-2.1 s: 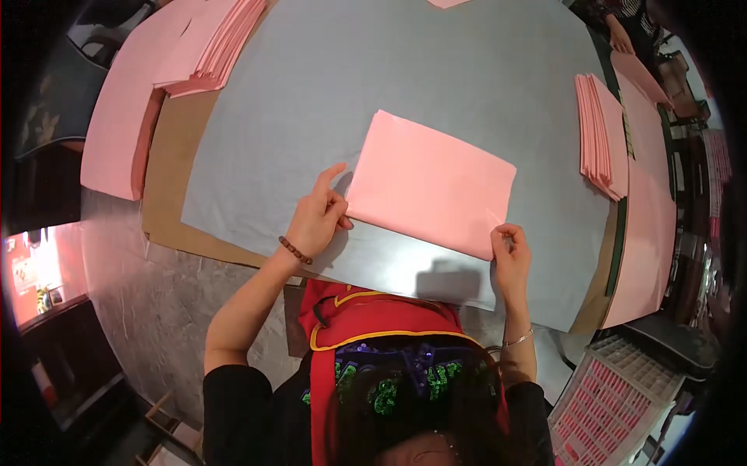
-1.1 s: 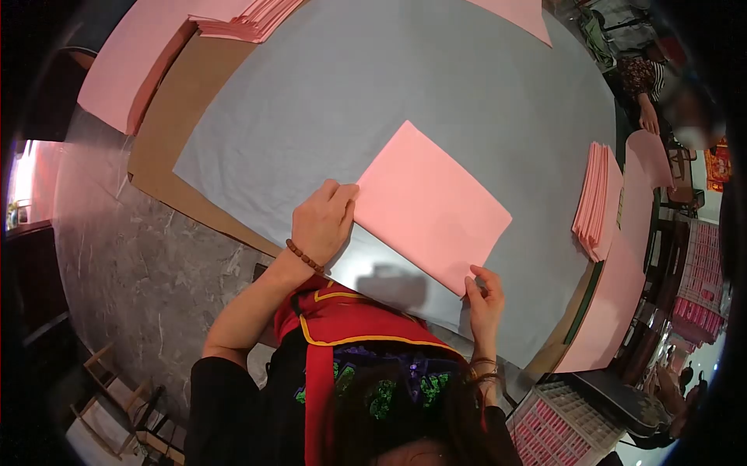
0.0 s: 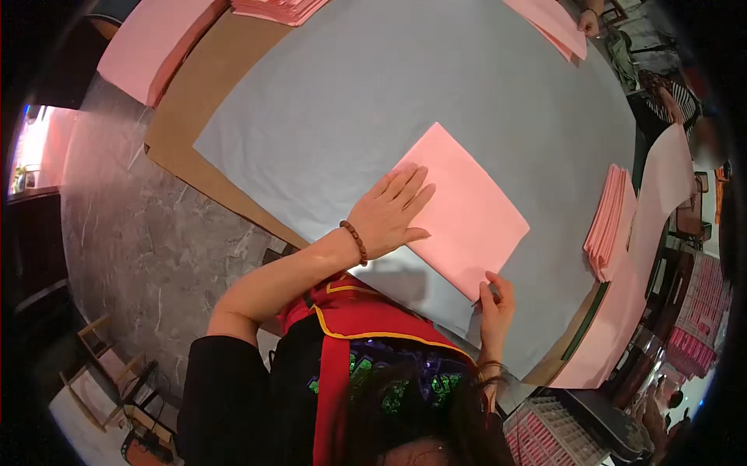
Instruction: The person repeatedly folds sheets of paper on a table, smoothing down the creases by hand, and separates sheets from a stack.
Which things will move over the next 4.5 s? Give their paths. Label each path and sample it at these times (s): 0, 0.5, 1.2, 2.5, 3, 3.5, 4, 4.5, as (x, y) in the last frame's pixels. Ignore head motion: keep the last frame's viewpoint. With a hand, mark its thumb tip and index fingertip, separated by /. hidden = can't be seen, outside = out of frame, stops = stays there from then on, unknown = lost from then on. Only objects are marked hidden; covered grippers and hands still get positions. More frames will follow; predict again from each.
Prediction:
folded pink paper sheet: (454, 210) (453, 211) (460, 217) (464, 214) (473, 224) (473, 225) (466, 225) (472, 231)
left hand: (425, 234)/(432, 187) (424, 234)/(431, 186) (434, 201)/(447, 171) (433, 200)/(447, 164) (438, 144)/(449, 134) (446, 178)/(459, 163) (402, 266)/(429, 225) unknown
right hand: (482, 285)/(485, 275) (483, 285)/(486, 275) (485, 283)/(490, 274) (464, 244)/(498, 217) (448, 274)/(460, 241) (418, 246)/(437, 215) (481, 268)/(510, 252) (458, 195)/(482, 172)

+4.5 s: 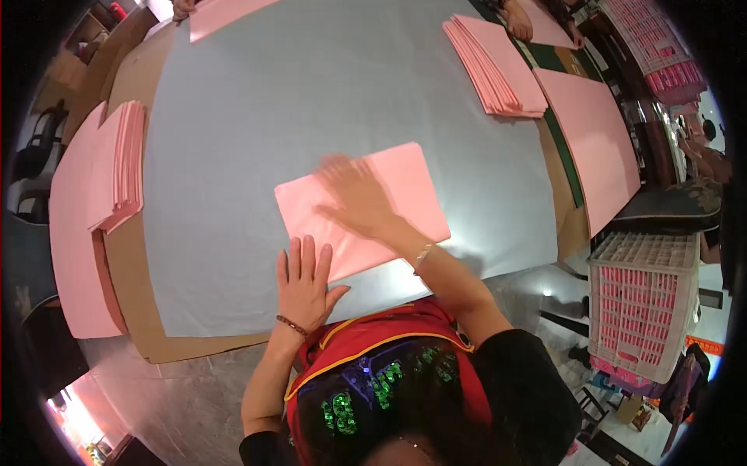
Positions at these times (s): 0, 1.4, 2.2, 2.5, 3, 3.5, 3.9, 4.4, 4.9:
folded pink paper sheet: (362, 214) (361, 214) (369, 220) (354, 223) (356, 231) (387, 247) (375, 240) (353, 227) (360, 221)
right hand: (322, 205)/(323, 169) (433, 201)/(472, 157) (447, 204)/(444, 186) (441, 212)/(439, 197) (453, 206)/(457, 197) (481, 294)/(482, 293) (437, 320)/(433, 319) (409, 306)/(400, 306) (409, 304)/(403, 302)

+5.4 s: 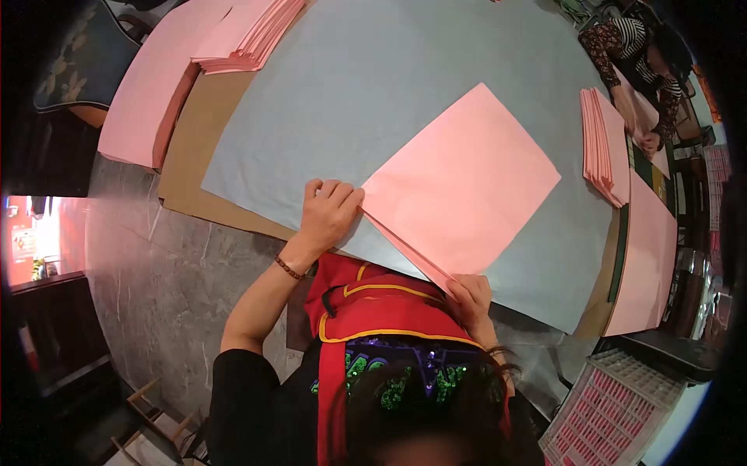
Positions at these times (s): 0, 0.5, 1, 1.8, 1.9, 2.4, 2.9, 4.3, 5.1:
folded pink paper sheet: (462, 189) (476, 188) (484, 191) (472, 186) (472, 186) (471, 188) (471, 187) (460, 177) (454, 177)
left hand: (354, 201)/(361, 192) (356, 210)/(360, 190) (375, 229)/(394, 201) (376, 232)/(393, 195) (377, 231)/(392, 193) (376, 231)/(392, 191) (379, 229)/(392, 189) (383, 223)/(385, 180) (363, 184)/(357, 166)
right hand: (449, 291)/(449, 283) (447, 290)/(449, 271) (442, 291)/(447, 281) (448, 287)/(447, 273) (450, 292)/(449, 277) (457, 290)/(496, 252) (452, 294)/(470, 254) (428, 152)/(426, 125) (428, 151)/(424, 126)

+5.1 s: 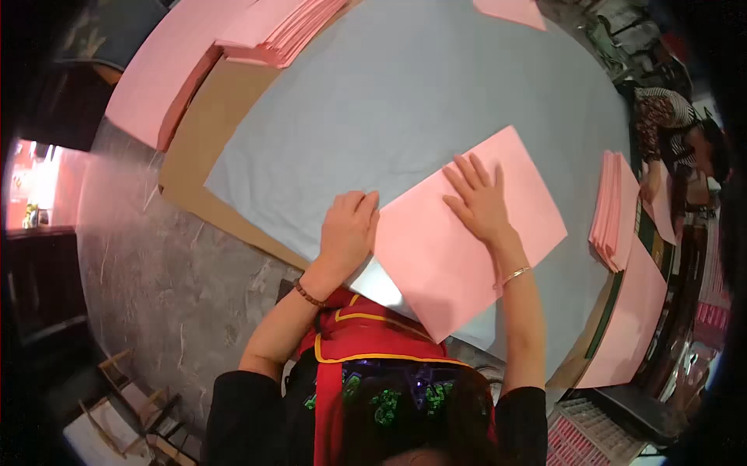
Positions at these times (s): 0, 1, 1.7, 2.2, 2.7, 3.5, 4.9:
folded pink paper sheet: (469, 231) (474, 231) (466, 234) (485, 233) (490, 233) (488, 231) (484, 229)
left hand: (378, 221)/(374, 201) (393, 207)/(384, 205) (346, 224)/(353, 222) (379, 245)/(401, 236) (428, 216)/(450, 187) stops
right hand: (448, 197)/(449, 169) (448, 199)/(451, 168) (448, 201)/(449, 171) (447, 205)/(447, 173) (489, 194)/(489, 170) (560, 228)/(567, 224) (566, 223)/(570, 219)

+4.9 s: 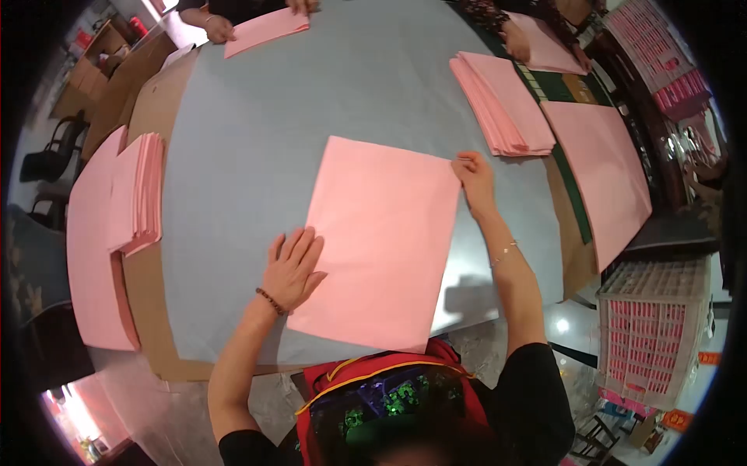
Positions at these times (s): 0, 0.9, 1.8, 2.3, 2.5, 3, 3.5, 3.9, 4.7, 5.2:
folded pink paper sheet: (376, 241) (370, 251) (368, 258) (378, 208) (370, 207) (369, 211) (369, 210) (369, 211) (363, 216) (361, 216)
left hand: (320, 273)/(317, 238) (303, 273)/(321, 265) (318, 284)/(330, 270) (315, 221)/(315, 204) (305, 221)/(295, 199) (297, 218)/(292, 196) (297, 218)/(294, 196) (304, 223)/(300, 204) (289, 242)/(288, 213) (291, 245)/(294, 221)
right hand: (454, 164)/(457, 156) (422, 319)/(407, 296) (428, 297)/(416, 272) (457, 223)/(435, 222) (436, 235)/(436, 218) (435, 243)/(433, 239) (434, 248)/(434, 237) (428, 258)/(429, 252) (431, 254)/(431, 252) (433, 251)/(433, 246)

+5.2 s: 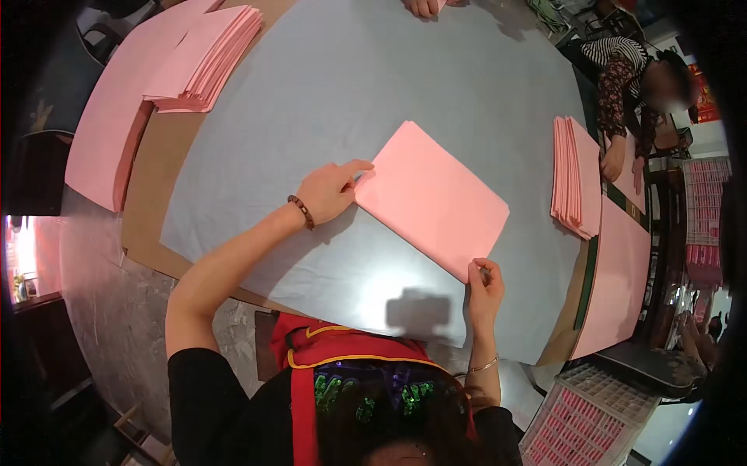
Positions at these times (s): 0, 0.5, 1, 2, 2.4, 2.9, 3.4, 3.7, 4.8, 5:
left hand: (352, 190)/(367, 169) (350, 190)/(362, 176) (348, 198)/(364, 184) (374, 273)/(388, 227) (376, 269)/(396, 235) (375, 265)/(393, 238) (379, 268)/(399, 241) (377, 267)/(399, 240) (401, 184)/(407, 154) (418, 191)/(430, 162)
right hand: (471, 266)/(473, 262) (471, 264)/(472, 257) (472, 258)/(475, 252) (472, 259)/(472, 255) (474, 260)/(476, 255) (357, 261)/(366, 226) (417, 285)/(454, 263) (426, 275)/(455, 251) (404, 247)/(401, 223) (402, 249)/(397, 222)

